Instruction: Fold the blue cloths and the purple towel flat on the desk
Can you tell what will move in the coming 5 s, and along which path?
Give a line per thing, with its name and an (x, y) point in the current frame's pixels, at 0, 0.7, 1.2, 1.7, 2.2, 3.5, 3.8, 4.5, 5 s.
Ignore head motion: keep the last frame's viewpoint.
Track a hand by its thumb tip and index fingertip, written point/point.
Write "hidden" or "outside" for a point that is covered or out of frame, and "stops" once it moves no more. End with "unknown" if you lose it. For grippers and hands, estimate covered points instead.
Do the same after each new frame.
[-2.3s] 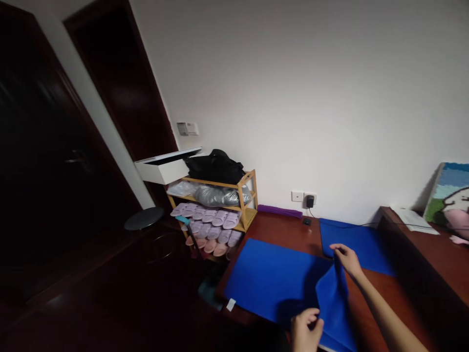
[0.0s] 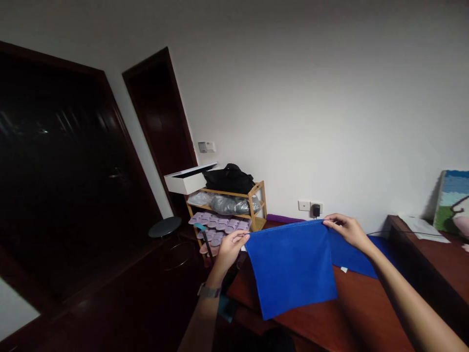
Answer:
blue cloth: (292, 268) (296, 269) (282, 236) (349, 291) (297, 292) (299, 293) (299, 293) (299, 288) (296, 284)
left hand: (250, 235)/(249, 233) (263, 243)/(262, 243) (266, 251)/(269, 251) (319, 298)/(322, 301) (256, 294)/(258, 294) (260, 289)/(263, 289) (272, 259)/(275, 258) (272, 246)/(275, 248) (274, 246)/(278, 246)
right hand: (325, 222)/(324, 222) (327, 224)/(328, 229) (311, 216)/(310, 217) (341, 224)/(340, 226) (285, 261)/(283, 256) (326, 272)/(331, 264) (326, 273)/(332, 265) (327, 273)/(326, 262) (323, 270)/(327, 263)

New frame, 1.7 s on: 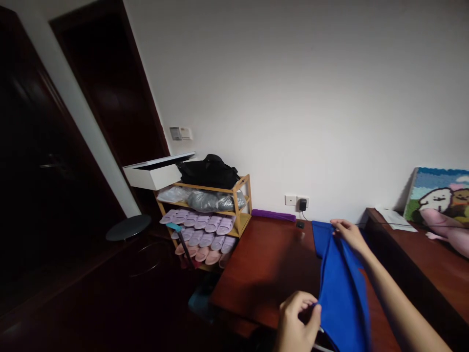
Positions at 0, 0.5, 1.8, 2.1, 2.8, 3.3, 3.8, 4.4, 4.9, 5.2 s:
blue cloth: (343, 291) (286, 293) (287, 292) (287, 292) (286, 286) (284, 282) stops
left hand: (317, 305)/(319, 307) (242, 300)/(244, 300) (246, 294)/(249, 293) (258, 260)/(262, 258) (258, 245)/(261, 246) (261, 245)/(264, 244) (293, 268)/(293, 257) (289, 258)/(290, 246) (277, 256)/(275, 247) (269, 254)/(268, 245)
right hand: (333, 221)/(330, 222) (273, 261)/(270, 256) (313, 267)/(317, 258) stops

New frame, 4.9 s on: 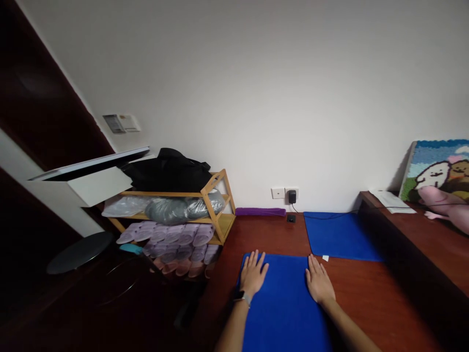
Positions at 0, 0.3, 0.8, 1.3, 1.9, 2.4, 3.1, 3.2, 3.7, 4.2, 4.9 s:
left hand: (267, 265)/(264, 253) (258, 263)/(257, 251) (262, 260)/(258, 249) (293, 272)/(293, 259) (260, 263)/(258, 252) (302, 270)/(302, 256) (254, 262)/(254, 251) (254, 262)/(253, 251) (306, 276)/(306, 262) (260, 264)/(257, 253) (302, 287)/(300, 270)
right hand: (307, 269)/(309, 257) (307, 270)/(310, 257) (306, 271)/(310, 258) (306, 274)/(309, 260) (305, 270)/(307, 257) (306, 273)/(307, 258) (304, 270)/(307, 257) (304, 270)/(307, 257) (305, 273)/(305, 259) (305, 269)/(307, 256) (306, 290)/(309, 274)

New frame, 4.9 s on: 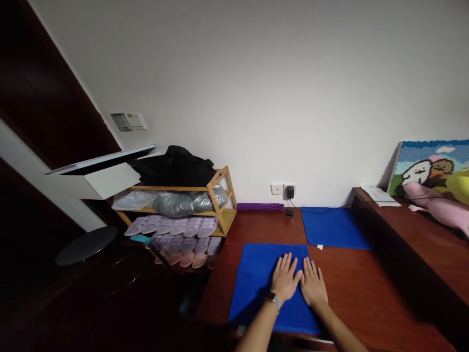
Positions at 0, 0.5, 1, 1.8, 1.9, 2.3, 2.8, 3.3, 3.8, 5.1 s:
left hand: (297, 271)/(296, 257) (251, 280)/(247, 265) (246, 280)/(244, 267) (230, 313)/(230, 313) (229, 313)/(229, 310) (227, 313)/(226, 308) (306, 304)/(307, 287) (248, 302)/(243, 283) (270, 288)/(269, 270) (284, 262)/(280, 248)
right hand: (302, 275)/(304, 261) (301, 273)/(305, 260) (308, 303)/(311, 285) unknown

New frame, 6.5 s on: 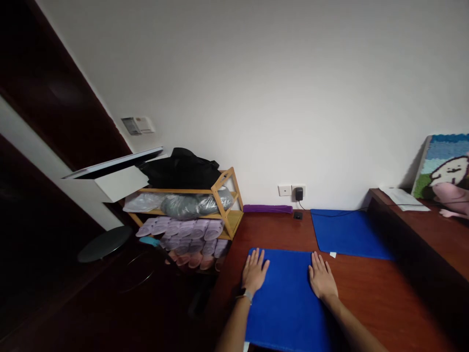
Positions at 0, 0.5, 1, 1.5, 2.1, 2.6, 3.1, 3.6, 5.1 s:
blue cloth: (349, 234) (349, 234) (349, 234) (349, 234) (349, 234) (349, 234) (349, 234) (349, 234) (368, 265)
left hand: (269, 262)/(264, 250) (285, 261)/(280, 247) (268, 266)/(263, 254) (261, 267)/(256, 254) (311, 288)/(309, 269) (262, 283)/(257, 266) (266, 281)/(259, 265) (278, 308)/(275, 285) (238, 292)/(237, 274)
right hand: (310, 266)/(313, 254) (310, 266)/(313, 253) (310, 266)/(313, 254) (310, 272)/(314, 259) (311, 283)/(311, 268) (311, 279)/(314, 265) (314, 304)/(317, 285) (314, 305)/(317, 286) (338, 294)/(339, 277)

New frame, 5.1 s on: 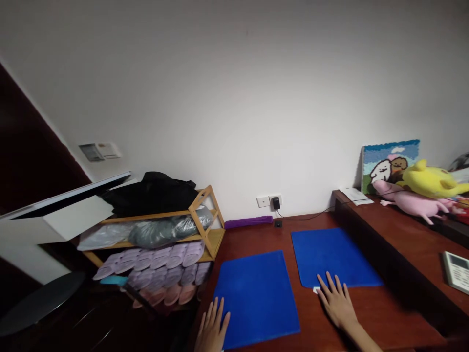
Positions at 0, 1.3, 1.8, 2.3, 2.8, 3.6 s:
blue cloth: (256, 295) (250, 335) outside outside (379, 314) (354, 282)
blue cloth: (333, 256) outside outside outside hidden hidden
left hand: (224, 316)/(222, 297) outside outside/(191, 347) outside (293, 259)/(295, 258) (313, 317)/(322, 316)
right hand: (318, 292)/(318, 276) (297, 350)/(288, 349) (355, 308)/(333, 285) outside (397, 234)/(386, 234) (404, 310)/(393, 303)

